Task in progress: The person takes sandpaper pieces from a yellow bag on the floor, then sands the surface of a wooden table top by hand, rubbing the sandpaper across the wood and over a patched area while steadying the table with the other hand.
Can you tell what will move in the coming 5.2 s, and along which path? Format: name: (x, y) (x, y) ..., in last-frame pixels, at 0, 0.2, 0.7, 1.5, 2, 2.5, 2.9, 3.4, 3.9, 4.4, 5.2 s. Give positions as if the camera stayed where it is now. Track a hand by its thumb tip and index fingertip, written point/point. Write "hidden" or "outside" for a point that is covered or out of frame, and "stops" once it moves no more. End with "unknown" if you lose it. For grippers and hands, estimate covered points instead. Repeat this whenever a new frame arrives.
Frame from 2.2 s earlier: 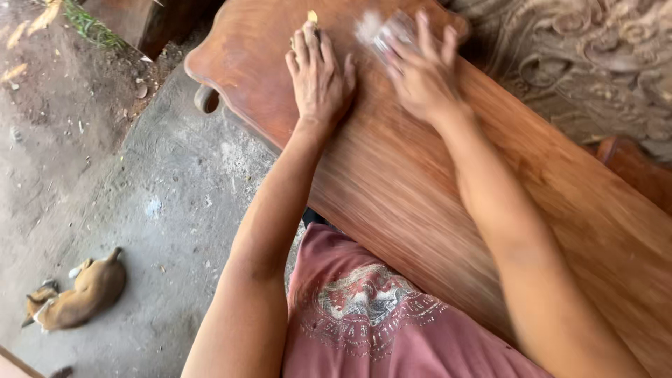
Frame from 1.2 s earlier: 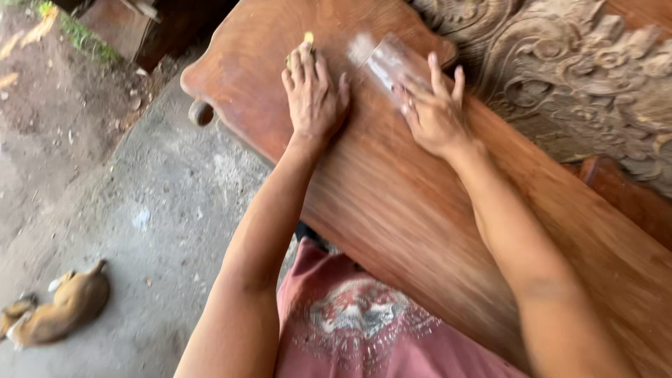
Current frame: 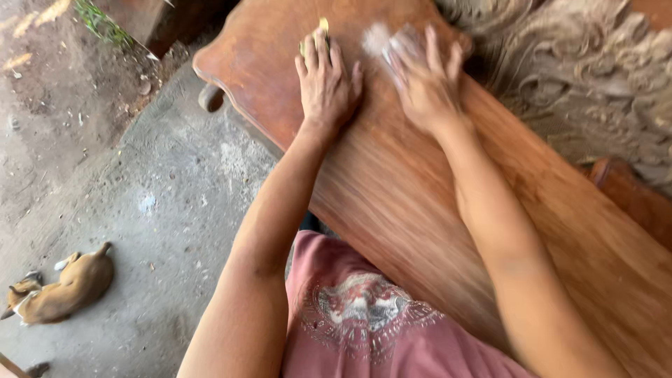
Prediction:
small white folded sandpaper: (401, 50) (418, 74) (404, 50) (402, 45) (419, 78) (396, 48) (415, 76) (408, 63) (401, 49) (425, 79) (419, 72)
right hand: (392, 71)/(383, 53) (400, 81)/(391, 62) (397, 66)/(388, 53) (390, 60)/(385, 40) (404, 83)/(397, 69) (398, 69)/(390, 57) (395, 79)/(384, 62) unknown

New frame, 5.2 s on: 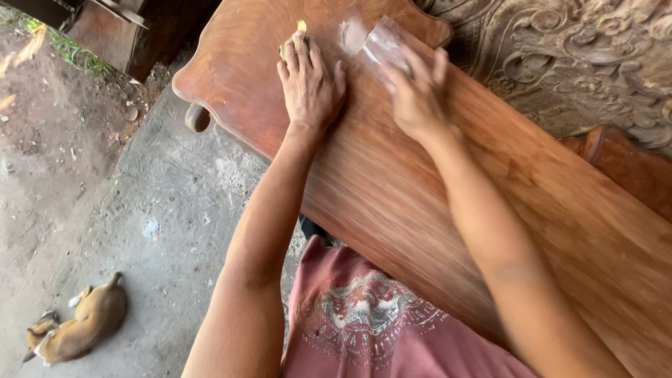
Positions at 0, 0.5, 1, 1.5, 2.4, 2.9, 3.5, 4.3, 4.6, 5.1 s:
rectangular wooden board: (494, 220) (494, 220) (494, 220) (494, 220) (494, 220) (494, 220) (494, 220) (494, 220) (494, 220) (519, 259)
yellow sandpaper with dark grit: (296, 38) (294, 38) (293, 39) (294, 38) (293, 40) (293, 38) (292, 40) (295, 34) (296, 34) (323, 65)
small white folded sandpaper: (399, 65) (372, 39) (381, 51) (408, 76) (374, 35) (406, 48) (403, 36) (401, 70) (396, 64) (532, 349)
left hand: (343, 58)/(308, 28) (339, 63)/(306, 35) (338, 66)/(306, 38) (340, 66)/(307, 37) (338, 63)/(306, 34) (342, 62)/(306, 29) (339, 62)/(304, 33) (342, 56)/(305, 27) (344, 54)/(310, 25) (317, 69)/(316, 35)
right hand: (389, 70)/(370, 54) (381, 67)/(364, 51) (379, 74)/(358, 41) (388, 75)/(376, 55) (379, 48)/(362, 35) (395, 49)/(377, 36) (398, 43)/(388, 27) (377, 64)/(364, 46) (386, 81)/(374, 61) (513, 341)/(525, 326)

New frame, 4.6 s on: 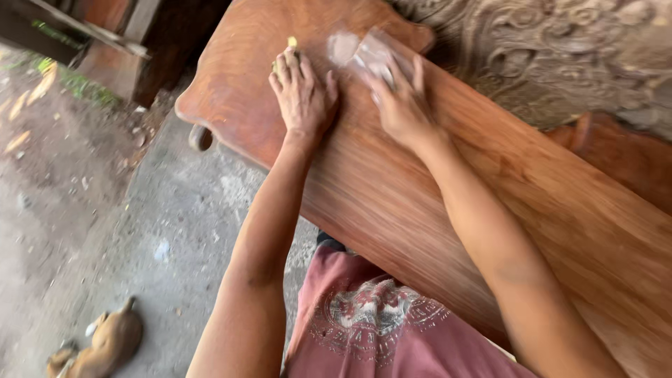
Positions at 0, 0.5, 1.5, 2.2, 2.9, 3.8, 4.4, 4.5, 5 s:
rectangular wooden board: (483, 215) (507, 242) (515, 208) (515, 208) (515, 208) (515, 208) (494, 184) (475, 183) (454, 181)
yellow sandpaper with dark grit: (287, 54) (313, 81) (452, 200) (465, 121) (467, 128) (475, 127) (427, 115) (414, 111) (487, 100)
small white folded sandpaper: (382, 73) (543, 340) (645, 266) outside outside (614, 201) outside outside (558, 172)
left hand: (333, 68)/(299, 44) (307, 84)/(304, 53) (434, 214)/(459, 196) (466, 142)/(489, 109) (468, 152)/(479, 125) (474, 150)/(486, 119) (422, 136)/(441, 105) (421, 128)/(428, 101) (491, 124)/(506, 95)
right hand: (375, 89)/(362, 72) (523, 334)/(534, 318) (633, 262)/(652, 253) outside (650, 244)/(668, 233) (646, 240)/(670, 229) outside outside (565, 193)/(566, 176)

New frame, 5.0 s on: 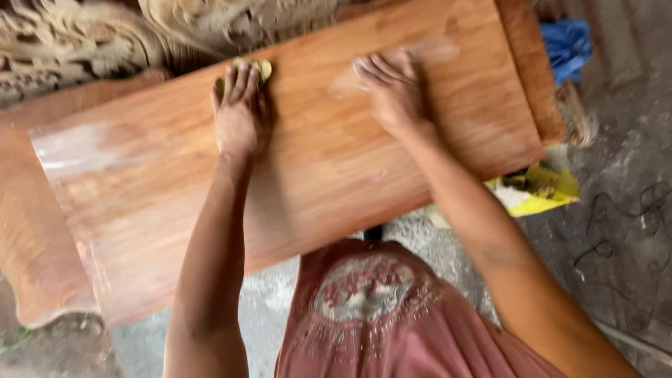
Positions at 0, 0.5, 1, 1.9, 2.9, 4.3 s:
small white folded sandpaper: (363, 69) (458, 40) (385, 61) (398, 67) (470, 9) outside
right hand: (383, 80)/(371, 67) (455, 47)/(443, 47) (388, 55)/(400, 50) (390, 76)/(415, 54) (460, 11)/(462, 7) outside

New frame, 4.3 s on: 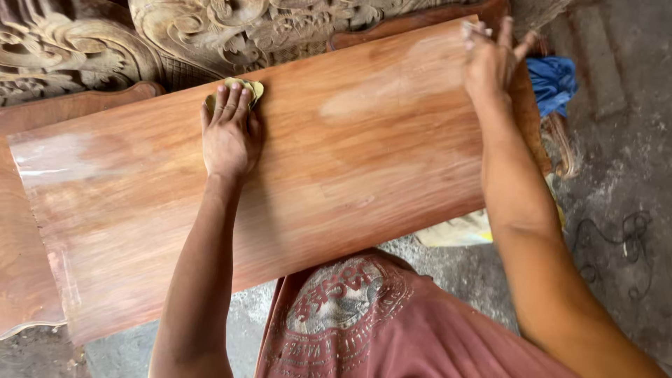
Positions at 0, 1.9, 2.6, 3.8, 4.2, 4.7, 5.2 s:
yellow sandpaper with dark grit: (237, 94) (429, 188) (233, 191) (420, 169) (245, 225) (105, 270) (101, 254)
small white folded sandpaper: (472, 33) (438, 82) (336, 182) (376, 88) (369, 87) (355, 73) (308, 80)
left hand: (255, 107)/(247, 77) (408, 218)/(421, 194) (251, 193)/(234, 172) (407, 197)/(411, 164) (261, 227)/(238, 208) (156, 254)/(123, 238) (125, 259)/(98, 248)
right hand: (461, 32)/(506, 11) (437, 84)/(430, 77) (350, 194)/(327, 199) (389, 97)/(374, 83) (378, 94)/(368, 82) (365, 81)/(351, 72) (318, 93)/(302, 76)

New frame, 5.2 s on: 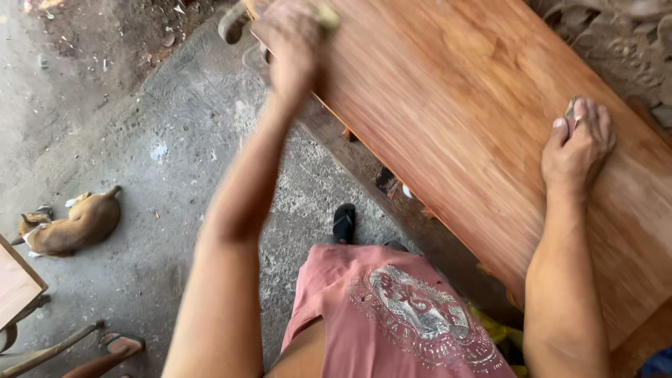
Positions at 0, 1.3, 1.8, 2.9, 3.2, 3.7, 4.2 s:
yellow sandpaper with dark grit: (318, 18) outside outside outside outside outside outside
small white folded sandpaper: (571, 112) (334, 39) (348, 50) (333, 48) (321, 48) (310, 24) (318, 25)
left hand: (321, 41)/(322, 12) outside outside outside outside outside outside
right hand: (561, 128)/(572, 105) (310, 57)/(307, 32) (323, 48)/(315, 26) (317, 56)/(305, 32) (313, 59)/(302, 36) (315, 59)/(302, 40) (321, 45)/(309, 16)

